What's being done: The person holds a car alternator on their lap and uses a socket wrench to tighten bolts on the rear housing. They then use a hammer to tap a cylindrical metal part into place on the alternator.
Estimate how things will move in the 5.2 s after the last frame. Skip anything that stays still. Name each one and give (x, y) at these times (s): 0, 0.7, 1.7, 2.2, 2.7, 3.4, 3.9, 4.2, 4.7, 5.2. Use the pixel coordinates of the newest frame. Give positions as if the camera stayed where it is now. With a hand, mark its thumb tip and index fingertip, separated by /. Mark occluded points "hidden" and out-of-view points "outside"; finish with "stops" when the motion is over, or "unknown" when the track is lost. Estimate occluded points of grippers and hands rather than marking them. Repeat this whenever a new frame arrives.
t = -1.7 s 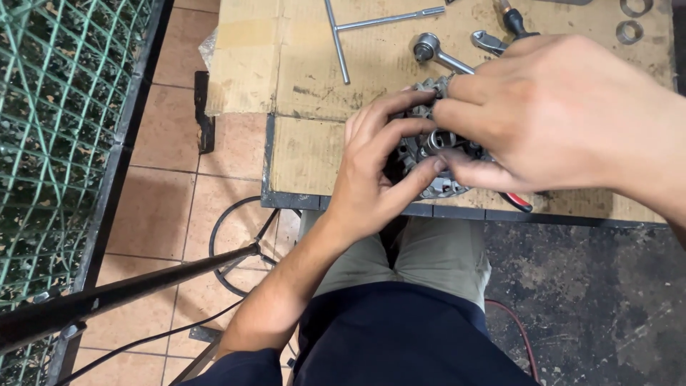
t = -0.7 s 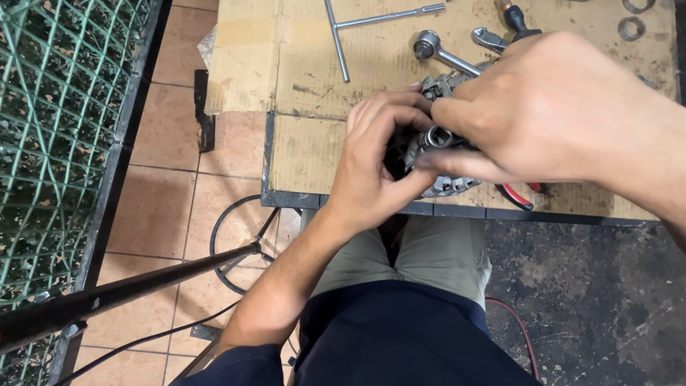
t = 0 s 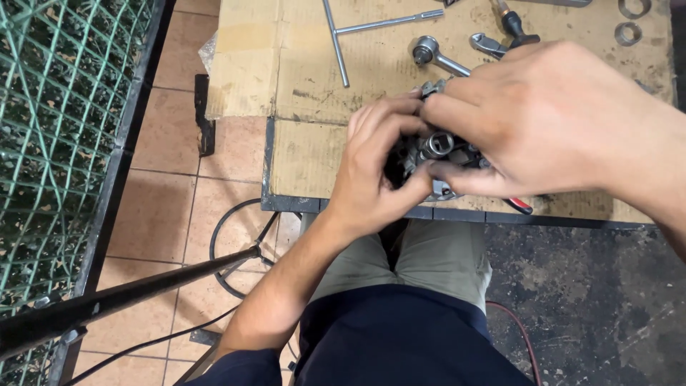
car alternator: (434, 151) (449, 142) (448, 141) (449, 143) stops
left hand: (428, 168)/(426, 135) (436, 155)/(432, 129) (434, 161)/(436, 126) (433, 159)/(444, 121) (440, 155)/(439, 126) (440, 159)/(443, 135) (437, 170)/(445, 124) (429, 159)/(443, 133) (445, 188)/(453, 114) (442, 161)/(440, 135)
right hand: (430, 174)/(456, 123) (442, 168)/(427, 104) (443, 170)/(423, 111) (455, 155)/(437, 123) (446, 140)/(441, 94) (441, 138)/(431, 121) (441, 159)/(455, 126) (455, 143)/(433, 130) (445, 159)/(447, 130) (434, 163)/(455, 128)

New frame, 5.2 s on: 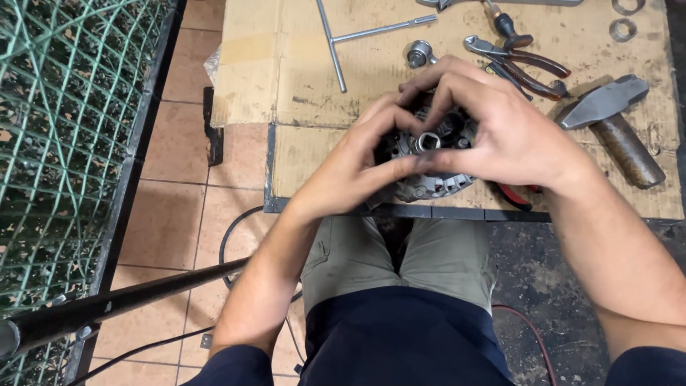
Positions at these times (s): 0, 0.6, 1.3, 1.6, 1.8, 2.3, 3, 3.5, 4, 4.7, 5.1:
car alternator: (434, 147) (435, 147) (432, 146) (433, 145) (429, 147) (430, 146) (432, 148) (430, 146) (432, 148) (416, 153) (434, 142)
chrome socket: (426, 144) (423, 147) (426, 146) (426, 144) (425, 147) (425, 146) (424, 145) (423, 145) (420, 146) (411, 149) (488, 136)
left hand: (423, 162)/(422, 137) (418, 155)/(425, 139) (429, 176)/(428, 129) (421, 165)/(432, 134) (427, 168)/(428, 135) (424, 165)/(425, 140) (420, 165)/(431, 127) (418, 165)/(431, 127) (416, 165)/(427, 131) (424, 181)/(414, 115) (428, 183)/(419, 122)
right hand: (416, 164)/(434, 130) (431, 152)/(411, 142) (419, 168)/(437, 137) (425, 159)/(409, 137) (411, 170)/(442, 137) (411, 171)/(435, 135) (423, 160)/(407, 139) (421, 166)/(413, 137) (428, 156)/(399, 136) (419, 165)/(433, 135) (507, 147)/(469, 118)

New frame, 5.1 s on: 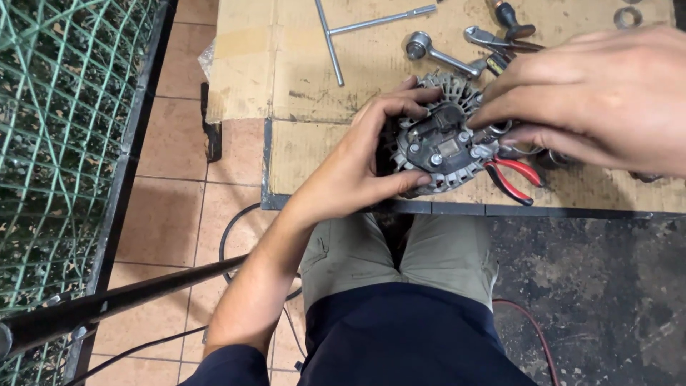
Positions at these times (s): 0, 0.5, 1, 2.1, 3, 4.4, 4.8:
chrome socket: (493, 131) (497, 140) (487, 149) (489, 150) (484, 148) (476, 152) (475, 155)
chrome ratchet wrench: (437, 56) (437, 56) (437, 56) (437, 56) (437, 56) (505, 128) (508, 135)
left hand: (431, 180)/(422, 117) (462, 195)/(443, 132) (490, 166)/(473, 136) (495, 166)/(471, 142) (503, 171)/(477, 138) (499, 168)/(472, 138) (497, 172)/(475, 142)
right hand: (513, 142)/(473, 113) (474, 169)/(531, 129) (520, 158)/(480, 131) (477, 174)/(527, 132) (508, 70)/(518, 75) (528, 141)/(517, 108) (543, 134)/(515, 119)

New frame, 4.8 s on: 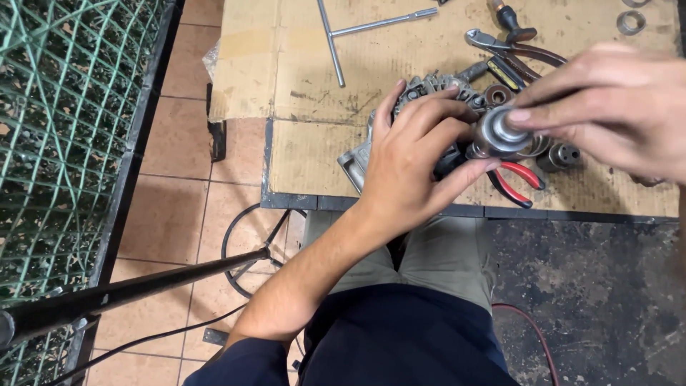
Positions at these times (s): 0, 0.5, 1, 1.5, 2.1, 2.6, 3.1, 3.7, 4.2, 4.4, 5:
chrome ratchet wrench: (507, 130) (499, 123) (508, 136) (503, 137) (508, 135) (509, 137) (511, 137) (504, 145) (498, 153) (499, 143) (505, 144)
right hand: (544, 131)/(516, 116) (530, 135)/(499, 100) (510, 179)/(501, 114) (518, 147)/(491, 104) (515, 163)/(499, 107) (511, 176)/(507, 109) (516, 184)/(498, 108) (515, 182)/(501, 117) (513, 191)/(510, 133) (523, 142)/(507, 110) (523, 162)/(505, 124)

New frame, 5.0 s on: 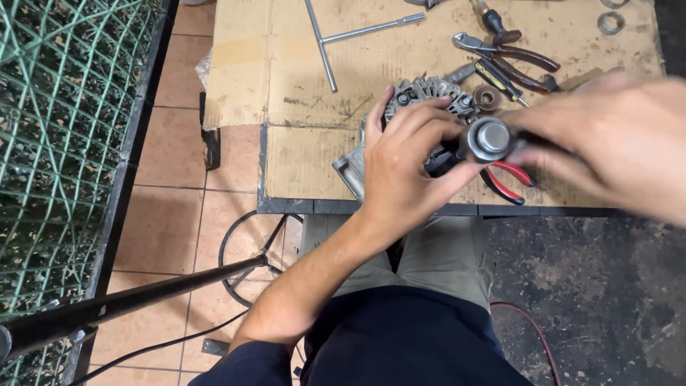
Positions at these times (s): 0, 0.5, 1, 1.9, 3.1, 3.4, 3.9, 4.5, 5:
chrome socket: hidden hidden hidden hidden hidden hidden hidden (472, 144) (456, 138)
chrome ratchet wrench: (494, 140) (503, 144) (490, 128) (512, 155) (495, 135) (489, 134) (489, 139) (505, 120) (478, 114)
left hand: (490, 163)/(463, 137) (486, 163)/(465, 133) (483, 159)/(466, 132) (486, 160)/(471, 132) (485, 160)/(467, 134) (487, 165)/(464, 128) (483, 163)/(463, 122) (480, 175)/(459, 112) (471, 183)/(435, 109)
right hand: (512, 157)/(493, 121) (506, 173)/(507, 141) (521, 141)/(498, 100) (548, 218)/(539, 161) (518, 144)/(502, 107) (515, 157)/(490, 101) (496, 164)/(482, 106) (492, 154)/(485, 99) (493, 144)/(457, 96)

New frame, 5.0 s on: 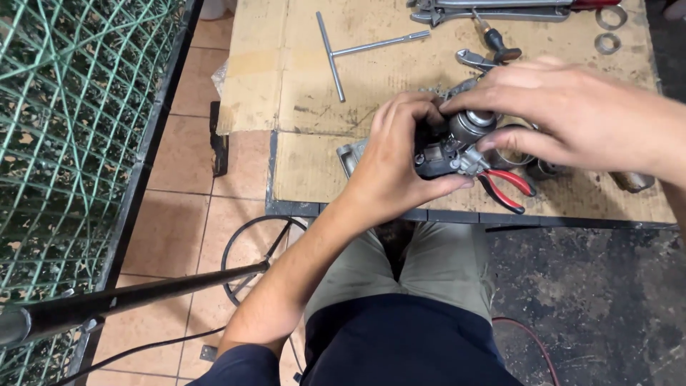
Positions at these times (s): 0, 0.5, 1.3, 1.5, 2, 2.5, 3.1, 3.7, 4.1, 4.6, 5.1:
chrome ratchet wrench: (475, 121) (467, 129) (470, 130) (471, 129) (469, 128) (468, 128) (464, 133) (467, 126) (464, 131) (468, 131) (469, 128)
left hand: (469, 186)/(435, 115) (468, 181)/(424, 101) (473, 169)/(424, 95) (476, 177)/(428, 95) (453, 185)/(416, 98) (454, 182)/(415, 100) (454, 185)/(413, 103) (457, 180)/(412, 104) (455, 182)/(414, 102) (458, 180)/(415, 104) (464, 175)/(410, 108)
right hand: (489, 149)/(455, 104) (484, 156)/(437, 119) (489, 148)/(451, 104) (479, 161)/(468, 102) (483, 176)/(430, 98) (458, 162)/(473, 99) (485, 139)/(441, 109) (461, 160)/(484, 109) (480, 169)/(439, 110) (480, 157)/(446, 105) (458, 157)/(459, 95)

